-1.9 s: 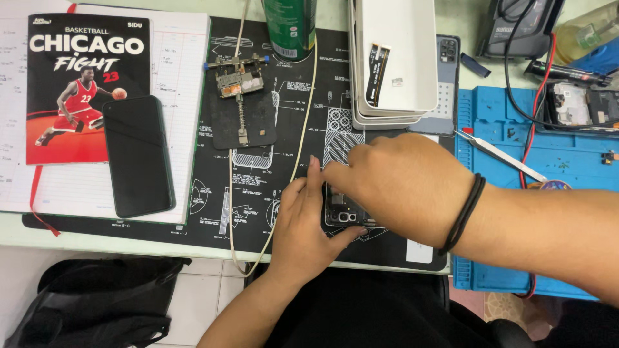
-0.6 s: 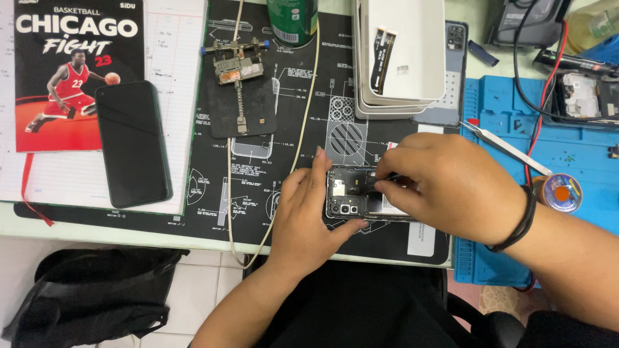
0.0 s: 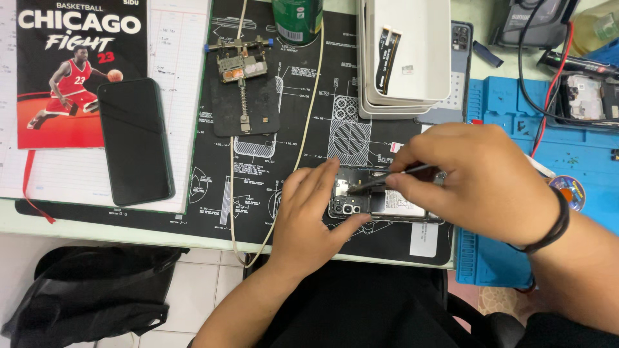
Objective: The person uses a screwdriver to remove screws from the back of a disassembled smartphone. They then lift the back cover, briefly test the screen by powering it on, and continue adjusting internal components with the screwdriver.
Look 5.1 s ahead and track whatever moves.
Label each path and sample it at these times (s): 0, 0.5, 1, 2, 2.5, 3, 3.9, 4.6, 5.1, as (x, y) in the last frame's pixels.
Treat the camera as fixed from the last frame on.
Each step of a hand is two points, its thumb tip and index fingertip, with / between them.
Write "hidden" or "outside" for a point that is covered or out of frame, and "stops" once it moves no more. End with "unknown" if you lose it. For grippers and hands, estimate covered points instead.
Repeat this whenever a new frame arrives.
black precision screwdriver: (392, 177) (398, 179) (397, 180) (400, 209) (388, 212) (387, 211) (386, 209) (408, 204) (378, 199)
left hand: (366, 222)/(334, 163) (367, 223)/(339, 167) (365, 222)/(339, 167) (368, 230)/(331, 153) (364, 225)/(327, 152) (360, 223)/(328, 151) (363, 223)/(336, 158) (367, 227)/(341, 161) (362, 225)/(325, 152)
right hand: (394, 185)/(401, 171) (399, 183)/(404, 174) (392, 185)/(399, 174) (405, 218)/(406, 203) (397, 222)/(400, 211) (398, 233)/(380, 224) (397, 234)/(373, 208) (420, 212)/(417, 200) (377, 208)/(377, 194)

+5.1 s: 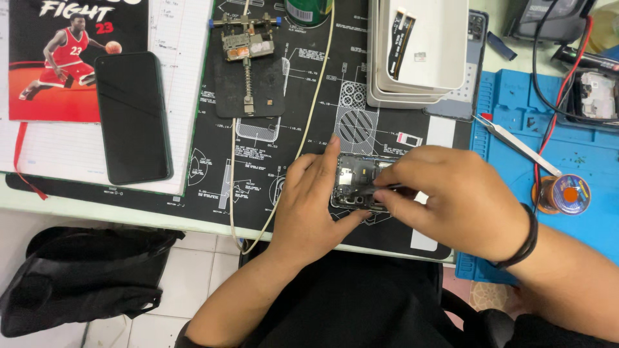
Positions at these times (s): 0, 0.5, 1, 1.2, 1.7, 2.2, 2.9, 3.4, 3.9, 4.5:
black precision screwdriver: (385, 189) (385, 135) (388, 136) (388, 136) (388, 136) (389, 137) (381, 139) stops
silver tweezers: (517, 144) (517, 144) (517, 144) (517, 144) (517, 144) (517, 144) (512, 122) (519, 127) (526, 132) (526, 132)
black flex ribbon cable: (399, 44) (399, 44) (399, 44) (399, 44) (399, 44) (399, 44) (399, 44) (399, 42) outside outside
white plastic tray: (427, 36) (427, 36) (427, 36) (427, 36) (427, 36) (427, 36) (427, 36) (427, 36) (427, 36) outside
left hand: (365, 215)/(332, 137) (369, 216)/(333, 138) (368, 216)/(340, 141) (369, 215)/(350, 151) (371, 215)/(345, 147) (368, 216)/(334, 138) (367, 214)/(333, 144) stops
right hand: (384, 198)/(384, 183) (403, 144)/(399, 129) (394, 197)/(397, 157) (386, 196)/(390, 166) (386, 192)/(386, 183) (404, 153)/(402, 134) (513, 134)/(517, 126) (417, 38)/outside outside (472, 61)/(475, 53)

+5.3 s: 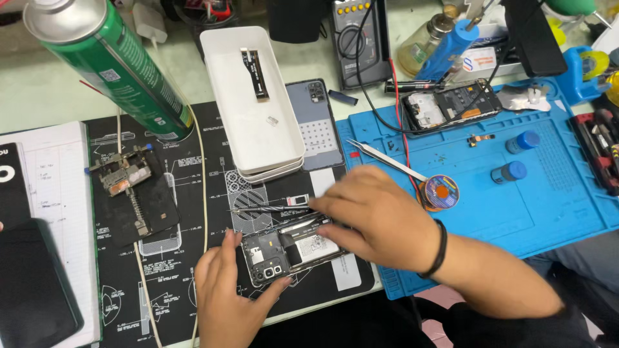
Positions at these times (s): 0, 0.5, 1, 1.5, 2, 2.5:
silver tweezers: (387, 159) (387, 159) (387, 159) (373, 153) (315, 211) (305, 218)
left hand: (285, 282)/(227, 231) (287, 283)/(227, 233) (286, 280)/(229, 230) (287, 281)/(231, 233) (286, 285)/(229, 231) (290, 282)/(243, 234)
right hand: (328, 235)/(318, 207) (355, 259)/(352, 228) (366, 243)/(358, 218) (380, 160)/(379, 153) (329, 216)/(325, 205) (312, 220)/(312, 211)

